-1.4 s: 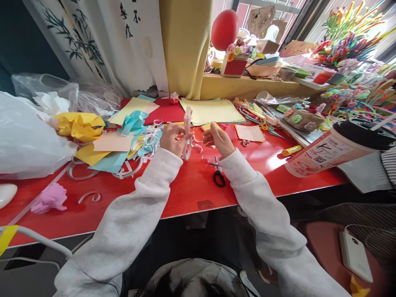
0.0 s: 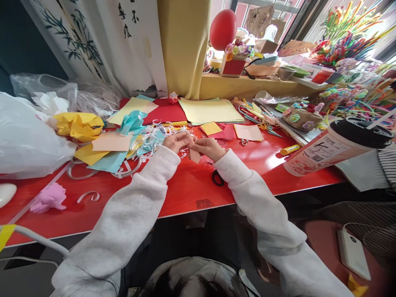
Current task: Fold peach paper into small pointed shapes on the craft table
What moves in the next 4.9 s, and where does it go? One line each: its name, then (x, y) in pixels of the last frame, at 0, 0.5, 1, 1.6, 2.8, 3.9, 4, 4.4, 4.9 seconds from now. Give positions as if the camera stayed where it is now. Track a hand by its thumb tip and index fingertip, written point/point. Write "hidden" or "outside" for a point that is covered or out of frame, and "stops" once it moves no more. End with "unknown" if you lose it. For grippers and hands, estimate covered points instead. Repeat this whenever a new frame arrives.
folded peach paper: (195, 154) (195, 155) (195, 156) (191, 154) (192, 146) (188, 145) hidden hidden hidden
thin white tape roll: (179, 136) (177, 134) (174, 134) (171, 130) (181, 134) (184, 134) (186, 135) (193, 138) hidden
black-handled scissors: (217, 177) (217, 177) (217, 177) (217, 177) (217, 177) (220, 167) (220, 167) (220, 169) (222, 173)
left hand: (195, 138)/(194, 131) (195, 138)/(192, 129) (194, 139)/(186, 124) (191, 134)/(180, 120) (187, 128)/(188, 134) (191, 137)/(193, 131) unknown
right hand: (190, 146)/(193, 152) (189, 149)/(192, 154) (188, 151)/(192, 155) (187, 153)/(187, 153) (188, 146)/(186, 149) (223, 167)/(227, 162) (222, 167)/(225, 163) (222, 170)/(226, 161) (222, 180)/(224, 171)

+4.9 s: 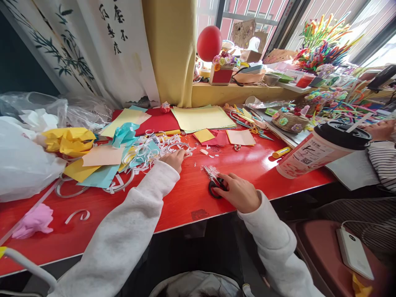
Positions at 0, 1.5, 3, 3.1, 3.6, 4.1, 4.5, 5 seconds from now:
folded peach paper: hidden (179, 148) (200, 181) (201, 180) (195, 185) (191, 181) stops
thin white tape roll: hidden (188, 128) (207, 127) (205, 125) (209, 137) (202, 132) (210, 131) (206, 145)
black-handled scissors: (215, 181) (202, 121) (221, 117) (220, 118) (225, 117) (224, 117) (224, 111) (215, 122)
left hand: (182, 159)/(188, 154) (182, 150)/(184, 142) (207, 171)/(207, 160) (207, 169)/(209, 157) (209, 171)/(210, 153) (206, 165)/(208, 149) (206, 164)/(202, 146) (206, 166)/(209, 154)
right hand: (217, 188)/(218, 178) (198, 127)/(197, 119) (219, 114)/(210, 115) (218, 115)/(207, 114) (225, 113)/(208, 108) (212, 119)/(205, 107) (212, 115)/(213, 101) (202, 128)/(200, 111)

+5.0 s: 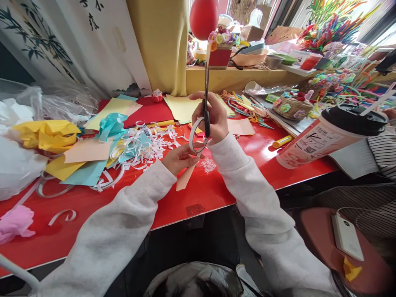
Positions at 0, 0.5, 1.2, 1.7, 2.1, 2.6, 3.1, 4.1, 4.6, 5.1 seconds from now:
folded peach paper: (185, 177) (184, 173) (182, 167) (174, 176) (175, 177) (175, 178) (176, 182) (174, 181) (166, 177) (156, 173)
thin white tape roll: (199, 135) (198, 119) (179, 121) (180, 131) (182, 135) (183, 136) (186, 136) (172, 147) (177, 143) (175, 143)
black-handled scissors: (206, 106) (224, 99) (216, 148) (208, 163) (206, 163) (206, 163) (205, 166) stops
left hand: (200, 159)/(203, 146) (195, 153)/(197, 135) (190, 151)/(190, 134) (186, 162)/(188, 142) (188, 164)/(190, 145) (189, 165)/(192, 145) (189, 167)/(190, 141) (188, 162)/(185, 138) (184, 164)/(184, 132) (177, 158)/(177, 128)
right hand: (193, 116)/(191, 96) (220, 91)/(206, 90) (222, 157)/(204, 153) (206, 171)/(199, 169) (204, 171)/(200, 170) (204, 172)/(202, 171) (203, 177)/(205, 172) (202, 174)/(198, 172) (205, 180)/(199, 175) (210, 180)/(200, 175)

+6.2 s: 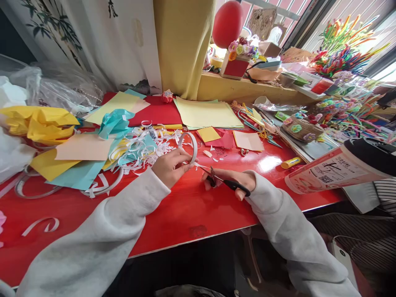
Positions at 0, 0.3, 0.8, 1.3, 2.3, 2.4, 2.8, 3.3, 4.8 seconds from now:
folded peach paper: (164, 191) (165, 189) (166, 187) (171, 184) (181, 181) (178, 188) (192, 165) (184, 154) (185, 159)
thin white tape roll: (187, 148) (183, 134) (184, 143) (197, 158) (210, 156) stops
black-handled scissors: (218, 177) (218, 167) (247, 149) (219, 154) (195, 167) (191, 170) (214, 157) (200, 164) (215, 155)
left hand: (193, 165)/(196, 163) (177, 155)/(188, 153) (191, 156)/(192, 153) (198, 165)/(200, 171) (179, 159)/(170, 134) (170, 145)/(173, 135) (195, 160)/(194, 155) (186, 152)/(184, 149) (185, 158)/(184, 147)
right hand: (241, 206)/(204, 183) (214, 180)/(215, 157) (231, 149)/(246, 138) (202, 159)/(210, 149) (179, 180)/(185, 159) (179, 182)/(184, 161) (195, 164)/(203, 148) (189, 166)/(185, 158) (200, 160)/(199, 149)

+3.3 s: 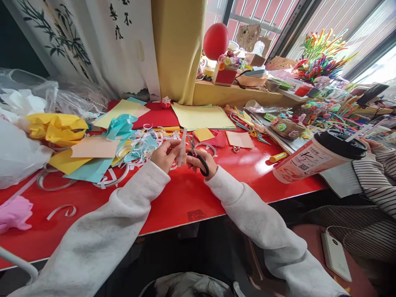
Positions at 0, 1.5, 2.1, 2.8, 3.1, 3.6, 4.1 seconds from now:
folded peach paper: (183, 148) (183, 151) (173, 143) (156, 135) (159, 141) (164, 149) (168, 151)
black-handled scissors: (196, 156) (208, 147) (203, 151) (190, 164) (192, 161) (195, 158) (196, 157)
left hand: (183, 145)/(182, 144) (183, 149)/(182, 141) (184, 146)/(181, 147) (172, 137)/(168, 138) (176, 140)/(174, 142) (180, 145)/(178, 145) (181, 146)/(181, 149)
right hand: (186, 157)/(183, 152) (195, 151)/(195, 143) (190, 154)/(194, 147) (181, 168)/(178, 165) (184, 164)/(180, 161) (188, 160)/(185, 158) (189, 159)/(187, 157)

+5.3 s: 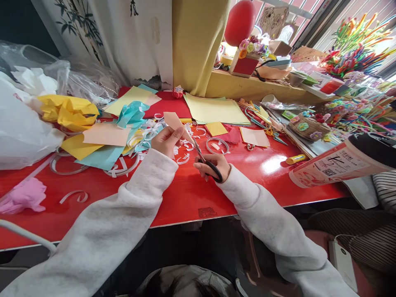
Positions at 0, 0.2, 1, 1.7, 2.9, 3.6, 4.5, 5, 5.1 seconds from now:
folded peach paper: (174, 122) (175, 121) (175, 122) (173, 124) (207, 146) (187, 146) hidden hidden hidden
black-handled scissors: (204, 159) (202, 159) (202, 159) (202, 161) (219, 148) (210, 149) stops
left hand: (185, 126)/(183, 134) (185, 126)/(183, 133) (184, 127)/(183, 131) (184, 128)/(183, 131) (198, 155)/(205, 155) (194, 147)/(195, 141) (196, 153)/(196, 154) (188, 146)/(190, 147) (185, 144)/(186, 145)
right hand: (193, 166)/(196, 167) (193, 167)/(196, 167) (193, 167)/(196, 168) (192, 167)/(197, 169) (202, 154)/(201, 140) (217, 150)/(209, 143) (213, 156)/(206, 143) (215, 156)/(211, 141) (216, 156)/(213, 140)

